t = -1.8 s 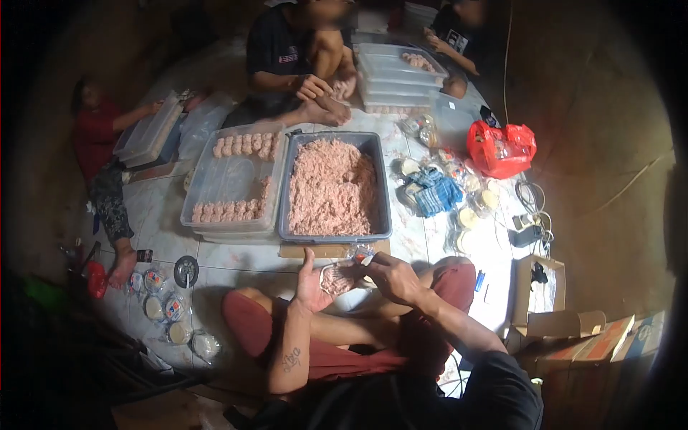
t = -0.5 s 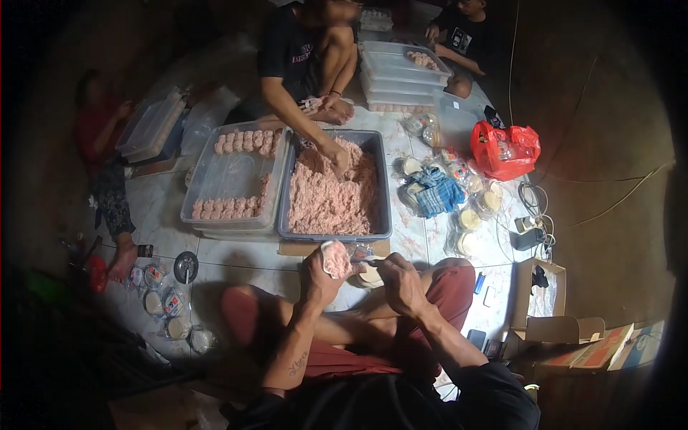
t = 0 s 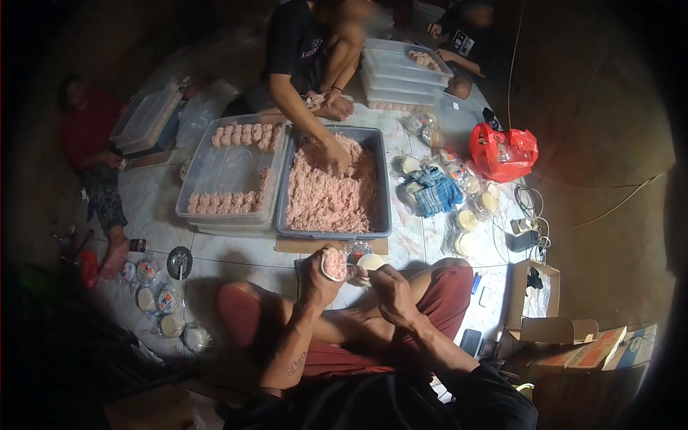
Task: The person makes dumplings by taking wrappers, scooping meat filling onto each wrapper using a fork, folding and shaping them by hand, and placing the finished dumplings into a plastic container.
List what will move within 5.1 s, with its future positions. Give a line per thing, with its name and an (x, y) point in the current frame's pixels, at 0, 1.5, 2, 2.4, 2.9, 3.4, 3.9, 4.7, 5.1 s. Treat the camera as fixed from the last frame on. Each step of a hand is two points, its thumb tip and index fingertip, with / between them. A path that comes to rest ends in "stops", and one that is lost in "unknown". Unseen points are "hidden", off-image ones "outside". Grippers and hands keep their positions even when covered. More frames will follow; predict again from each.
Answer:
metal fork: (362, 273) (369, 287) (361, 280) (360, 282) (364, 279) (359, 282) (353, 280) (366, 269) (354, 280)
round wrapper with meat filling (dumpling): (334, 264) (330, 268) (338, 269) (336, 272) (332, 274) (335, 269) (337, 271) (311, 252) (317, 251)
left hand: (365, 274)/(345, 257) (359, 284)/(343, 265) (357, 270)/(344, 263) (354, 274)/(345, 265) (353, 279)/(344, 269) (354, 272)/(343, 261) (355, 273)/(345, 265) (342, 259)/(308, 228) (344, 252)/(308, 223)
right hand: (376, 283)/(370, 280) (369, 298)/(364, 297) (379, 286)/(378, 280) (377, 287)/(376, 285) (378, 289)/(376, 286) (376, 284)/(375, 283) (374, 282)/(374, 282) (382, 278)/(381, 273) (364, 293)/(362, 284)

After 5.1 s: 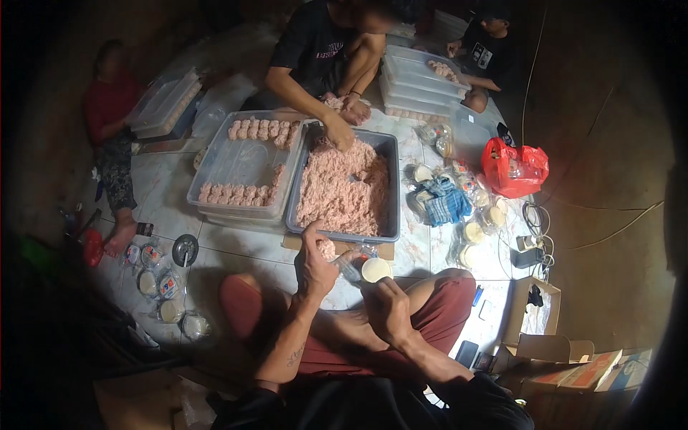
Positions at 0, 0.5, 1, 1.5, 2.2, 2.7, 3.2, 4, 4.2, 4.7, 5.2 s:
metal fork: (359, 282) (375, 276) (357, 278) (368, 221) (377, 223) (377, 223) (377, 223) (377, 223) (378, 215) (346, 181) (341, 181)
round wrapper with meat filling (dumpling): (326, 249) (322, 263) (343, 265) (326, 241) (291, 187) (274, 161) (278, 161) (284, 161) stops
left hand: (352, 253)/(319, 221) (352, 275)/(335, 258) (359, 269)/(347, 262) (342, 252)/(334, 231) (325, 243)/(317, 230) (325, 244)/(318, 233) (327, 248)/(318, 236) (336, 249)/(328, 248) (374, 280)/(373, 264) (379, 281)/(374, 274) (358, 252)/(347, 241)
right hand: (368, 295)/(367, 286) (378, 279)/(377, 281) (384, 287)/(381, 283) (356, 226)/(358, 208) (255, 150)/(260, 150) (261, 165)/(272, 163) (259, 176)/(279, 173) (392, 209)/(394, 210) (378, 215)/(387, 204) (354, 176)/(355, 171) (347, 188)/(349, 185)

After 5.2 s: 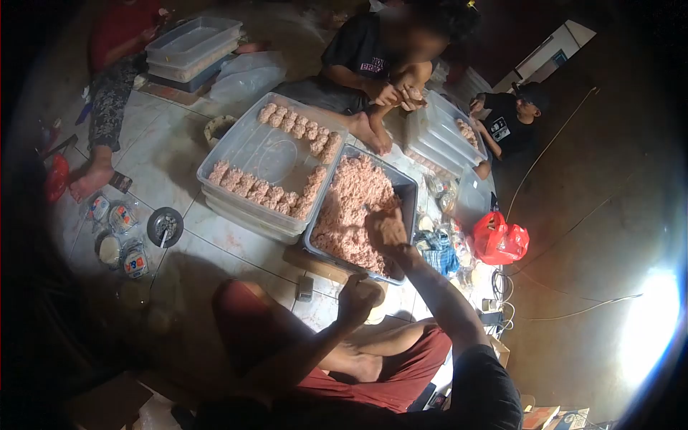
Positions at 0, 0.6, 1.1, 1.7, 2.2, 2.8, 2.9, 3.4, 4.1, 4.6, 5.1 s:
metal fork: (371, 214) (373, 225) (376, 237) (383, 302) (382, 318) (377, 299) (380, 308) (365, 325) (379, 313) (412, 306) (383, 312)
round wrapper with meat filling (dumpling): (373, 293) (373, 290) (365, 288) (374, 286) (353, 302) (346, 301) (344, 298) (339, 300) (348, 306) (384, 323) (374, 299)
left hand: (375, 290)/(364, 276) (380, 294)/(370, 280) (373, 287)/(373, 283) (346, 259)/(390, 259) (333, 269)/(375, 282) (321, 270)/(362, 275) (318, 269)/(358, 270) (312, 272)/(352, 281) (334, 271)/(364, 286) (385, 323)/(391, 308) (392, 315)/(381, 295)
right hand: (373, 222)/(374, 220) (367, 212)/(365, 211) (387, 243)/(387, 240) (393, 310)/(393, 307) (402, 330)/(394, 320) (390, 319)/(385, 309) (393, 321)/(388, 310) (382, 334)/(375, 322) (392, 324)/(390, 318) (405, 322)/(396, 315) (387, 324)/(378, 323)

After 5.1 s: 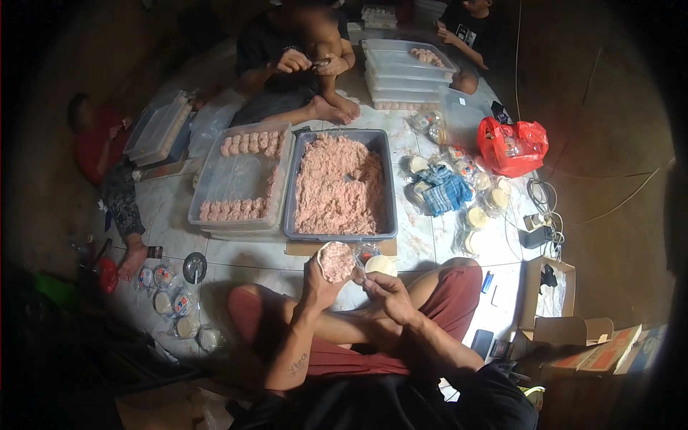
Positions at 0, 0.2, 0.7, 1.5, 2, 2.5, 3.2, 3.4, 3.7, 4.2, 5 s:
metal fork: (361, 271) (375, 255) (370, 248) (363, 268) (355, 278) (340, 281) (362, 277) (360, 277) (355, 282) (365, 252) (351, 277)
round wrapper with meat filling (dumpling): (337, 261) (317, 256) (300, 261) (312, 254) (330, 271) (301, 257) (314, 263) (295, 244) (294, 248) (292, 253) (329, 273)
left hand: (362, 272)/(344, 255) (348, 266)/(334, 246) (294, 279)/(312, 234) (343, 265)/(325, 247) (351, 275)/(336, 261) (279, 263)/(320, 228) (345, 268)/(325, 256) (293, 247)/(301, 237) (277, 245)/(300, 235) (277, 254)/(310, 234) (357, 288)/(343, 268)
right hand: (368, 282)/(360, 284) (382, 272)/(375, 266) (384, 268)/(377, 257) (368, 277)/(363, 276) (359, 288)/(353, 285) (366, 288)/(358, 279) (366, 289)/(357, 293) (361, 288)/(356, 288) (357, 287)/(351, 280) (379, 269)/(375, 261) (359, 292)/(353, 289)

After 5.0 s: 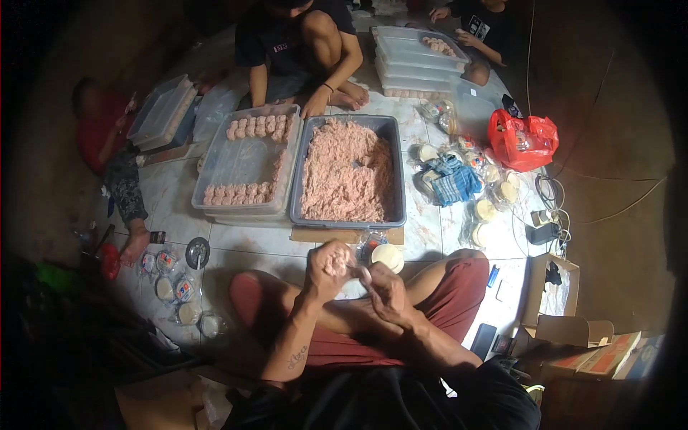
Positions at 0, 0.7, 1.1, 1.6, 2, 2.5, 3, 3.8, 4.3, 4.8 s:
metal fork: (359, 266) (357, 263) (364, 270) (375, 263) (369, 268) (373, 266) (367, 267) (371, 264) (380, 258) (377, 263)
left hand: (365, 277)/(351, 256) (370, 270)/(346, 250) (358, 269)/(343, 255) (362, 269)/(347, 259) (361, 265)/(346, 258) stops
right hand: (367, 281)/(360, 278) (368, 285)/(362, 278) (387, 283)/(378, 274) (394, 276)/(398, 277) (389, 278)/(391, 276) (385, 276)/(386, 274) (380, 282)/(384, 277) (381, 277)/(383, 277) (387, 270)/(388, 269) (384, 271)/(384, 270)

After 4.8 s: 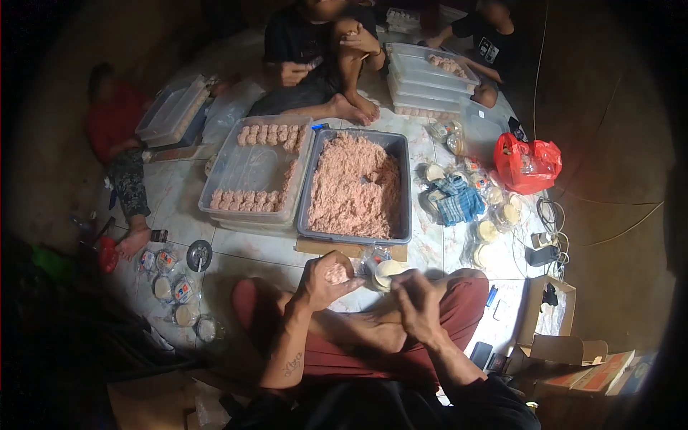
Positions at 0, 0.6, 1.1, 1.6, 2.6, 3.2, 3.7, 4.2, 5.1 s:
metal fork: (383, 278) (405, 255) (400, 233) stops
round wrapper with meat filling (dumpling): (337, 274) (329, 261) (344, 251) (320, 258) (366, 271) (401, 267) (392, 275) (350, 261) (332, 269)
left hand: (363, 281)/(350, 270) (357, 275)/(343, 255) (310, 248)/(341, 241) (263, 240)/(267, 240) (319, 269)/(305, 266) (324, 282)/(308, 273) (313, 251)/(299, 251) (316, 249)/(307, 246) (317, 255)/(305, 250)
right hand: (391, 287)/(391, 285) (396, 264)/(395, 262) (353, 259)/(355, 239) (323, 269)/(314, 256) (360, 278)/(357, 265) (400, 268)/(410, 248) (391, 272)/(390, 264) (351, 272)/(345, 262) (332, 274)/(328, 266)

